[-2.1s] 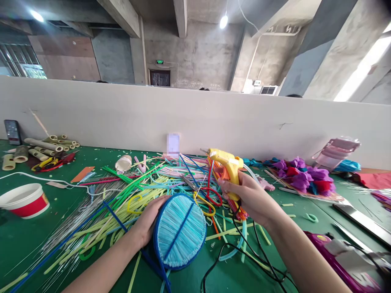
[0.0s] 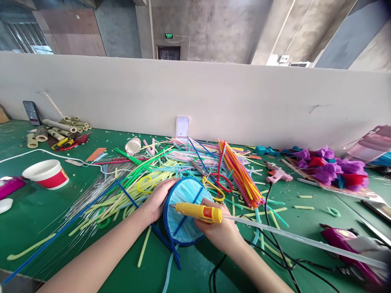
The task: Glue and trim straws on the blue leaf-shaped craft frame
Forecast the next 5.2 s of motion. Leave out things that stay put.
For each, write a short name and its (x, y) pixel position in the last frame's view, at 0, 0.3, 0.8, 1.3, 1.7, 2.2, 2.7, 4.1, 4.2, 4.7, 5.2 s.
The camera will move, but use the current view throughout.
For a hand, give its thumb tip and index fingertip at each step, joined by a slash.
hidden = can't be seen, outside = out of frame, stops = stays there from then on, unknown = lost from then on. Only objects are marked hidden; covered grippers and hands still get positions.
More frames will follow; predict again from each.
yellow hot glue gun: (200, 212) (201, 212) (202, 209) (202, 207) (204, 204) (205, 203) (206, 202) (211, 197) (211, 197) (213, 195) (227, 185)
right hand: (200, 219)/(207, 219) (200, 219)/(207, 218) (199, 216)/(207, 216) (200, 214)/(206, 214) (202, 211)/(208, 212) (202, 208)/(208, 212) (203, 207)/(210, 211) (208, 202)/(212, 205) (209, 202)/(211, 205) (211, 201)/(209, 201) (215, 193)/(217, 186)

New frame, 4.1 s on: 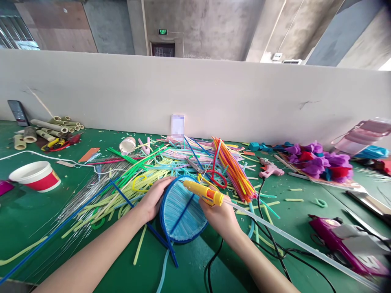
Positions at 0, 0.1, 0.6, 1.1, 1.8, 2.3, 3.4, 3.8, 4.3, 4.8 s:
blue leaf-shaped craft frame: (184, 209) (184, 209) (184, 210) (184, 208) (178, 218) stops
yellow hot glue gun: (205, 193) (205, 193) (208, 191) (221, 181) (201, 188) (199, 186) stops
right hand: (203, 198)/(206, 201) (203, 198)/(206, 201) (206, 197)/(204, 198) (209, 189)/(212, 182) (195, 196)/(205, 199) (196, 194)/(204, 200) (197, 197)/(205, 203) (199, 196)/(206, 201) stops

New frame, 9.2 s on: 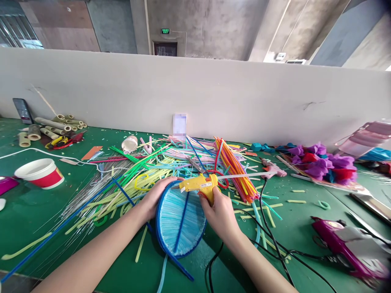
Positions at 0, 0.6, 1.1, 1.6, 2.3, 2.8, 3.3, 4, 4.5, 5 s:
yellow hot glue gun: (202, 185) (201, 184) (205, 183) (203, 185) (204, 184) (206, 183) (208, 183) (212, 183) (209, 183) (209, 183)
right hand: (203, 195)/(209, 201) (204, 194)/(208, 199) (207, 193)/(210, 198) (200, 192)/(207, 196) (205, 194)/(209, 198) (210, 194)/(211, 198) (213, 194)/(213, 197) (208, 190)/(217, 193) (208, 193)/(212, 193) (211, 193)/(213, 193)

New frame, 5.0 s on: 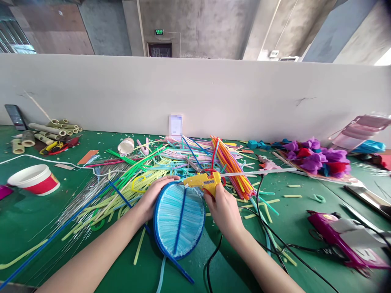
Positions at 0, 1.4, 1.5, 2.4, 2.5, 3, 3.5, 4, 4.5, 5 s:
right hand: (208, 192)/(209, 192) (214, 192)/(214, 192) (213, 191)/(215, 191) (213, 191)/(215, 190) (214, 191)/(214, 190) (215, 191)/(217, 191) (209, 188)/(218, 188) (213, 189)/(217, 187) (215, 190)/(217, 189) (215, 191)/(216, 191)

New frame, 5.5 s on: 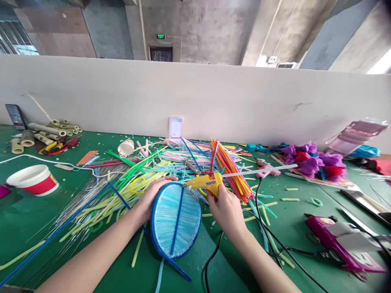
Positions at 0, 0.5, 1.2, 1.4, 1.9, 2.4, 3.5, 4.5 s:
blue leaf-shaped craft frame: (176, 221) (176, 222) (165, 219) (160, 208) (148, 195) (143, 197) (143, 179) (160, 171)
yellow hot glue gun: (208, 183) (211, 183) (220, 175) (218, 166) (205, 140) (209, 149) stops
dark blue pipe cleaner: (191, 155) (191, 155) (191, 155) (191, 155) (191, 155) (185, 149) (192, 123) (222, 144)
left hand: (173, 182)/(176, 179) (174, 181)/(177, 178) (161, 165)/(165, 174) (148, 159)/(150, 167) (120, 145)/(129, 153) (105, 137)/(116, 156) (114, 114)/(125, 137) (111, 92)/(127, 119)
right hand: (212, 193)/(213, 193) (211, 191)/(216, 191) (218, 181)/(224, 184) (218, 171)/(224, 176) (208, 148)/(212, 144) (186, 149)/(190, 145) (194, 145)/(195, 145) (202, 157)/(195, 163)

